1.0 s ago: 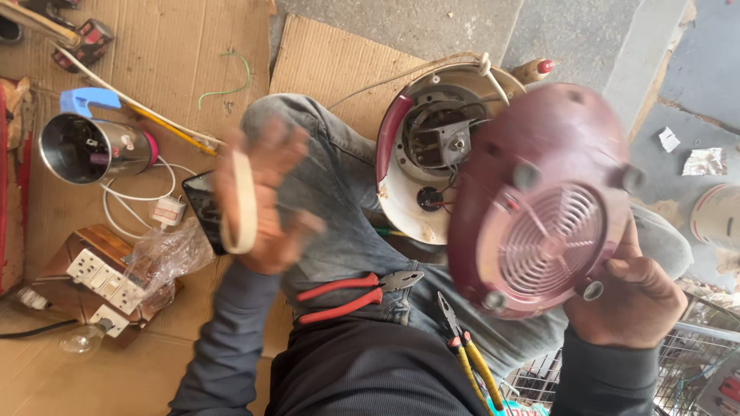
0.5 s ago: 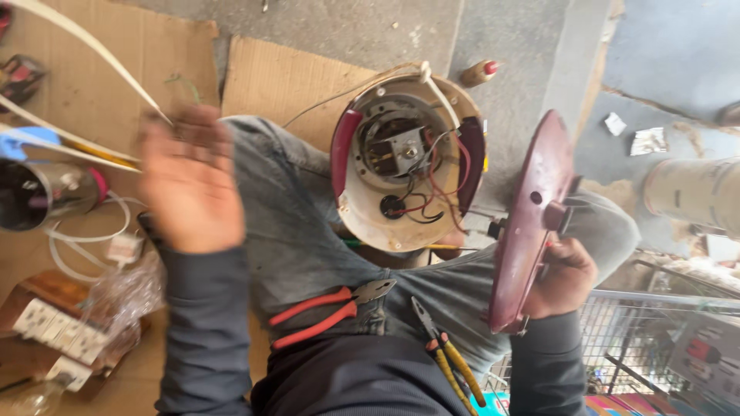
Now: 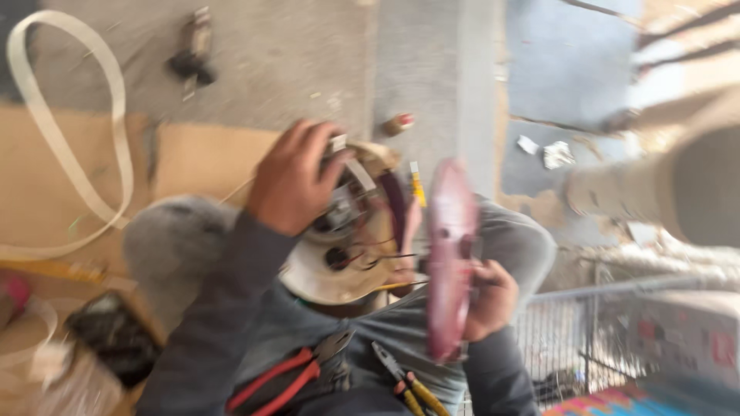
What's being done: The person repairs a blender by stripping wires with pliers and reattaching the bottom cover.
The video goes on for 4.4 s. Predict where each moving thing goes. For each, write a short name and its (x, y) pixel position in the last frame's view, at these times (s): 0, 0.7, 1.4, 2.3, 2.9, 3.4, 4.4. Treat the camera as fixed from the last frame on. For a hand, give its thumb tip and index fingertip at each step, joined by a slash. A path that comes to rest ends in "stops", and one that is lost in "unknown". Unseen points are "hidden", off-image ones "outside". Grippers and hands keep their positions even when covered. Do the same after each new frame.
maroon vented blender bottom cover: (451, 261) (418, 267) (342, 213) (289, 302) (296, 266) (351, 246) (324, 221)
cream and maroon blender motor base: (345, 229) (358, 231) hidden (349, 187) (349, 187) (349, 187) hidden
left hand: (346, 157)/(335, 130) (355, 171)/(352, 155) (254, 217)/(259, 172) (199, 328)/(182, 281) (268, 282)/(232, 214) (389, 244)/(407, 215) (272, 258)/(243, 201)
right hand: (481, 267)/(468, 258) (472, 274)/(465, 255) (411, 244)/(412, 188) (351, 345)/(375, 292) (390, 337)/(390, 268) (370, 321)/(346, 319) (409, 240)/(393, 203)

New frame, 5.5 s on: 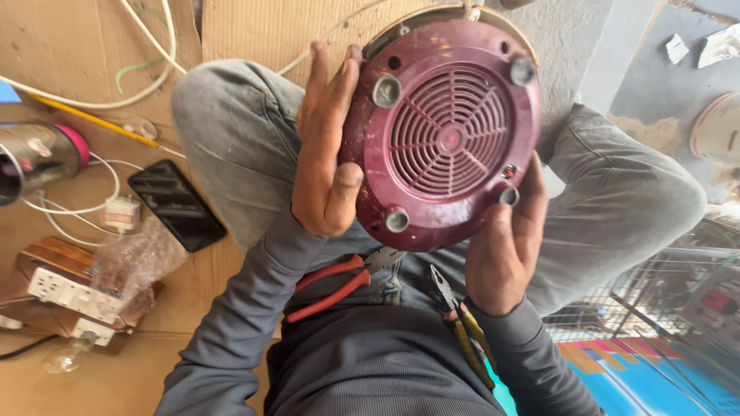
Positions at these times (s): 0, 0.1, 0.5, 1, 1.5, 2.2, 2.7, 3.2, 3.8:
maroon vented blender bottom cover: (442, 135) (443, 131) (450, 125) (460, 132) (461, 134) (468, 137) (461, 133) (470, 130) (454, 130)
cream and maroon blender motor base: hidden hidden hidden hidden hidden hidden hidden (401, 48) (384, 82)
left hand: (354, 170)/(341, 71) (356, 155)/(342, 67) (378, 141)/(347, 72) (364, 142)/(352, 73) (367, 144)/(352, 80) (388, 149)/(367, 79) (389, 140)/(360, 67) (409, 153)/(372, 73) (392, 142)/(363, 89)
right hand: (502, 206)/(533, 153) (491, 199)/(532, 149) (491, 187)/(546, 140) (559, 181)/(564, 122) (552, 175)/(558, 124) (533, 175)/(562, 126) (520, 148)/(558, 92) (532, 138)/(560, 79) (509, 142)/(542, 75)

